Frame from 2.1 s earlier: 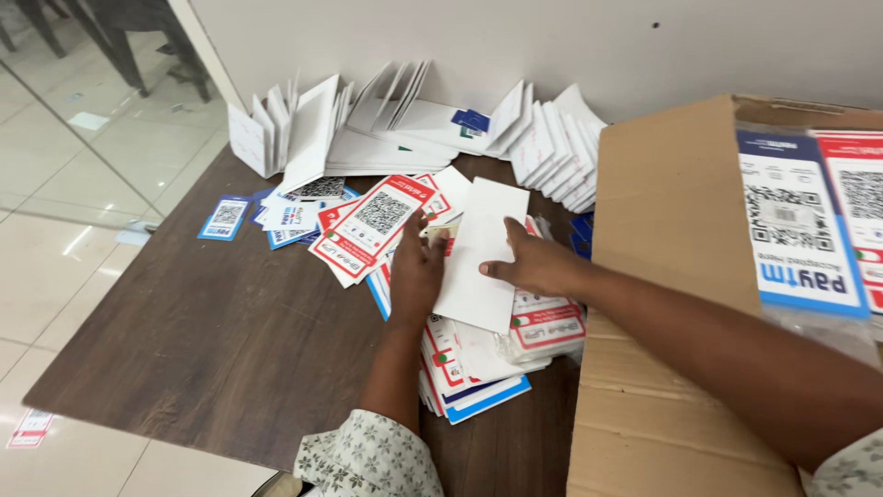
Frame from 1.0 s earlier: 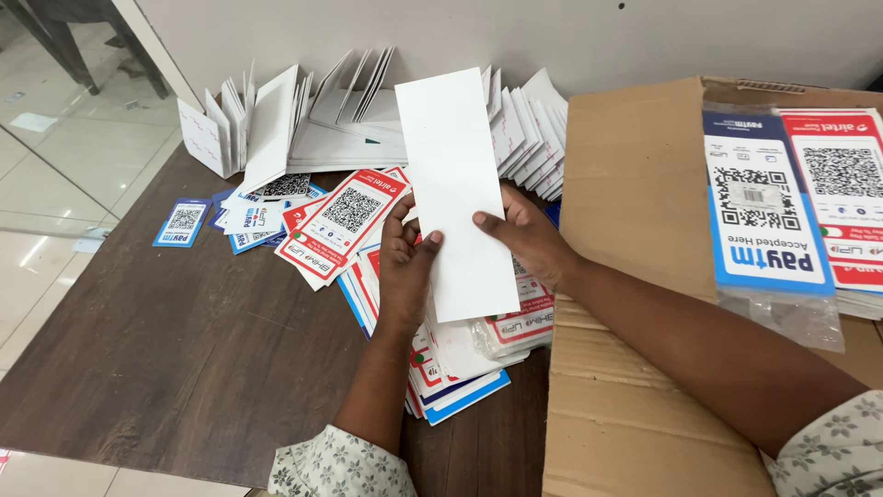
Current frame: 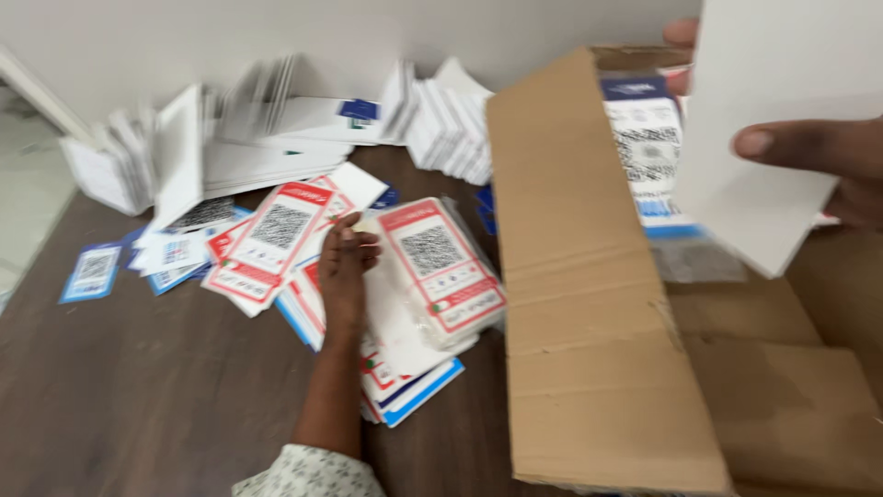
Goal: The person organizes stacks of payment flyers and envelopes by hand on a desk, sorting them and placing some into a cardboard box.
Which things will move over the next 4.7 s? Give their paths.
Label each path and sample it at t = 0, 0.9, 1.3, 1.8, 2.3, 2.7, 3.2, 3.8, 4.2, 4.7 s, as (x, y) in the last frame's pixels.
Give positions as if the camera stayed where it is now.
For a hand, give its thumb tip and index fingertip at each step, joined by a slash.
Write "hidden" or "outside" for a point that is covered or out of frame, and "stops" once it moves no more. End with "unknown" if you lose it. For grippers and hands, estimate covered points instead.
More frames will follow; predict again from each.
long white envelopes: (780, 117) (723, 294) (699, 284) (698, 276) stops
plastic-wrapped Airtel flyer pack: (436, 268) (436, 268) (436, 268) (436, 268) (436, 268) (413, 266) (415, 258) (584, 63) (860, 98) (795, 134)
left hand: (345, 231)/(360, 217) (358, 225)/(367, 218) (356, 229)/(365, 219) (346, 231)/(354, 220) (336, 228)/(339, 221) (382, 256)/(372, 238) (367, 248)/(351, 225) (393, 244)/(349, 211) (397, 245)/(356, 212) (399, 241)/(360, 210)
right hand: (755, 137)/(774, 89) (725, 351)/(680, 274) (692, 303)/(680, 277) (736, 285)/(736, 268) (489, 254)/(468, 234) (399, 303)/(415, 218) (400, 287)/(425, 225) (579, 63)/(609, 2) (811, 112)/(882, 63) (758, 160)/(790, 118)

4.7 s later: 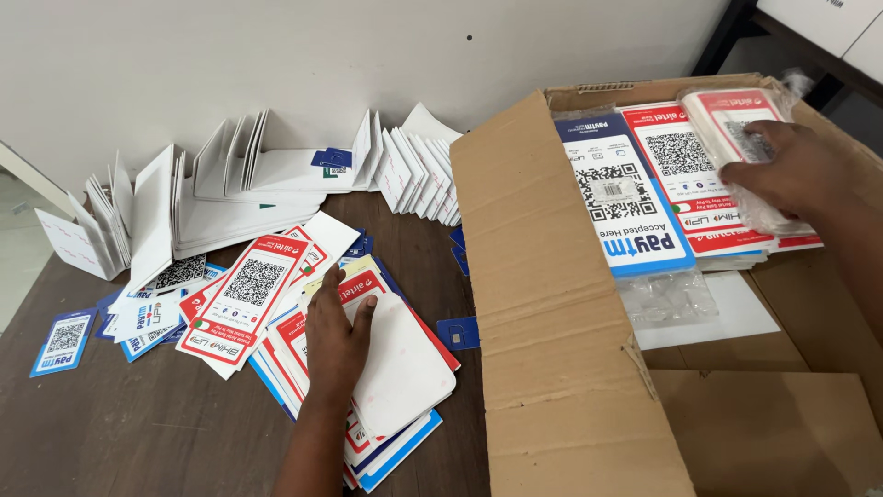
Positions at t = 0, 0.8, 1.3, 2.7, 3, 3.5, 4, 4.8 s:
Airtel flyer stack with blank white top card: (396, 353) (396, 353) (396, 353) (349, 350) (342, 341) (333, 328) (330, 272) (414, 177)
left hand: (372, 295)/(332, 266) (343, 301)/(306, 279) (330, 315)/(285, 294) (336, 317)/(308, 285) (335, 311)/(307, 282) (333, 303)/(284, 270) (334, 298)/(308, 270) (321, 289)/(339, 274)
right hand: (724, 181)/(750, 137) (718, 171)/(738, 131) (398, 329)/(394, 270) (377, 311)/(379, 279) (373, 307)/(369, 273) (363, 294)/(365, 259) (373, 254)/(373, 228) (462, 205)/(462, 158)

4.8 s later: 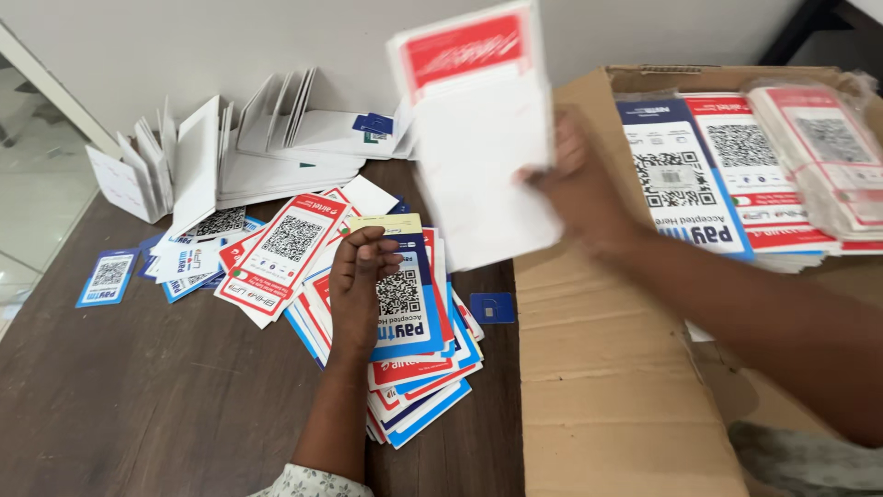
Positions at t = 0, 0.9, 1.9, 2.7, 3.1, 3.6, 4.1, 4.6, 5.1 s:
Airtel flyer stack with blank white top card: (477, 138) (748, 164) (719, 155) stops
Paytm flyer stack with yellow slip: (399, 290) (399, 290) (399, 290) (378, 287) (367, 276) (368, 239) (394, 239) (638, 94) (764, 156)
left hand: (366, 246)/(382, 233) (374, 242)/(391, 236) (397, 285)/(346, 256) (379, 287)/(348, 287) (352, 276)/(336, 282) (352, 252)/(348, 252) (378, 259)/(368, 234) (389, 262)/(370, 223) (392, 257)/(372, 223)
right hand: (519, 175)/(526, 126) (744, 154)/(796, 121) (496, 216)/(479, 200) (410, 320)/(413, 276) (412, 318)/(419, 277) (418, 279)/(415, 245) (426, 266)/(408, 236) (671, 107)/(689, 59) (767, 171)/(801, 141)

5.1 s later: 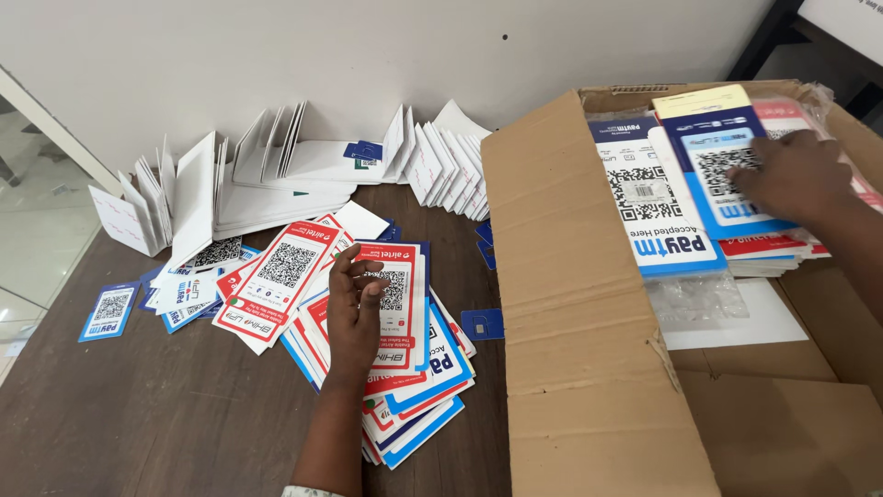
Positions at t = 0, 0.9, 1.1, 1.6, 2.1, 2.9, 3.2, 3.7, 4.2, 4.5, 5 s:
Paytm flyer stack with yellow slip: (724, 163) (697, 163) (691, 166) (675, 165) stops
red Airtel and blue flyer stack: (390, 304) (390, 304) (390, 304) (390, 304) (387, 307) (387, 277) (374, 240) (378, 243) (657, 124) (645, 168) (622, 179)
left hand: (375, 279)/(356, 248) (371, 277)/(351, 247) (367, 273)/(345, 248) (387, 305)/(330, 281) (381, 317)/(335, 291) (379, 289)/(326, 266) (365, 273)/(302, 241) (363, 277)/(315, 242) (367, 276)/(325, 242) (367, 274)/(326, 241) (382, 295)/(337, 274)
right hand: (730, 177)/(760, 147) (708, 176)/(739, 164) (708, 169)/(736, 156) (498, 239)/(482, 212) (420, 334)/(434, 332) (417, 297)/(405, 277) (411, 267)/(397, 238) (418, 258)/(403, 235) (690, 142)/(699, 99) (657, 176)/(677, 163) (523, 197)/(523, 143)

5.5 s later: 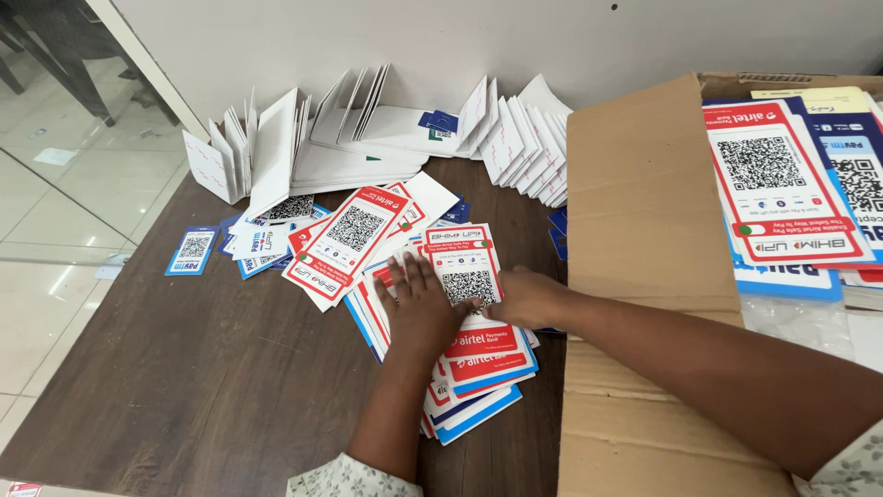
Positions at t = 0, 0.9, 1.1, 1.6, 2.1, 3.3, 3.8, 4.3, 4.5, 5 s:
red Airtel flyer stack: (468, 289) (481, 279) (479, 277) (475, 266) (475, 209) (455, 244) (723, 107) (767, 196) (762, 193) (759, 195)
left hand: (474, 297)/(417, 256) (481, 283)/(450, 247) (475, 279)/(451, 242) (460, 266)/(435, 239) (442, 247)/(405, 222) (436, 256)/(444, 245) (439, 248)/(446, 226) (438, 246)/(450, 231) (433, 245)/(446, 231) (431, 244)/(443, 230)
right hand: (483, 314)/(497, 291) (483, 279)/(498, 267) (482, 277)/(492, 269) (480, 268)/(476, 253) (493, 237)/(495, 212) (478, 256)/(465, 235) (770, 107)/(790, 65) (772, 202)/(829, 191) (770, 195)/(818, 169) (846, 190)/outside

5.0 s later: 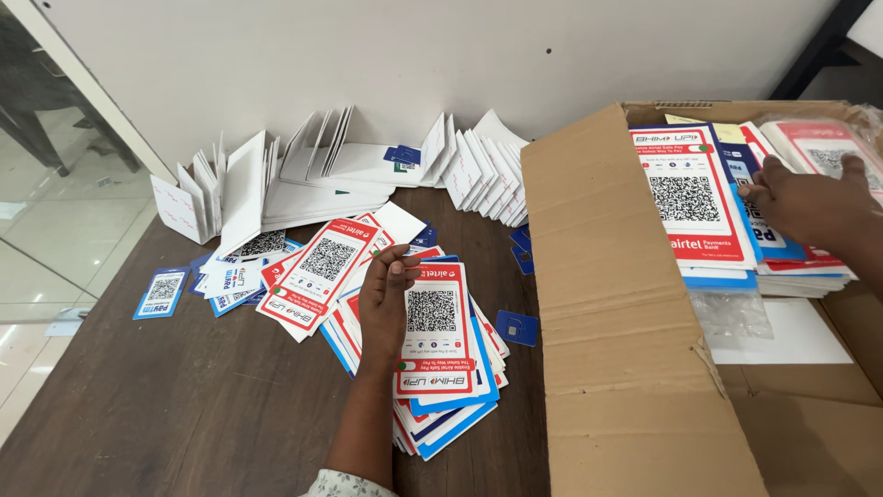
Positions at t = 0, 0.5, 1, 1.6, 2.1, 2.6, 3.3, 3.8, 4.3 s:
red Airtel and blue flyer stack: (433, 327) (433, 327) (424, 323) (425, 316) (429, 318) (433, 314) (415, 249) (422, 248) (532, 147)
left hand: (397, 261)/(408, 248) (423, 299)/(372, 272) (421, 300)/(380, 282) (409, 298)/(377, 277) (422, 298)/(380, 278) (417, 291)/(395, 279) (392, 269)/(379, 253) (412, 269)/(404, 259) (491, 334)/(460, 251)
right hand: (745, 192)/(774, 183) (485, 314)/(470, 272) (447, 333)/(451, 287) (443, 327)/(443, 290) (441, 329)/(446, 288) (440, 328)/(443, 291) (449, 258)/(441, 238) (444, 276)/(433, 252) (566, 173)/(560, 133)

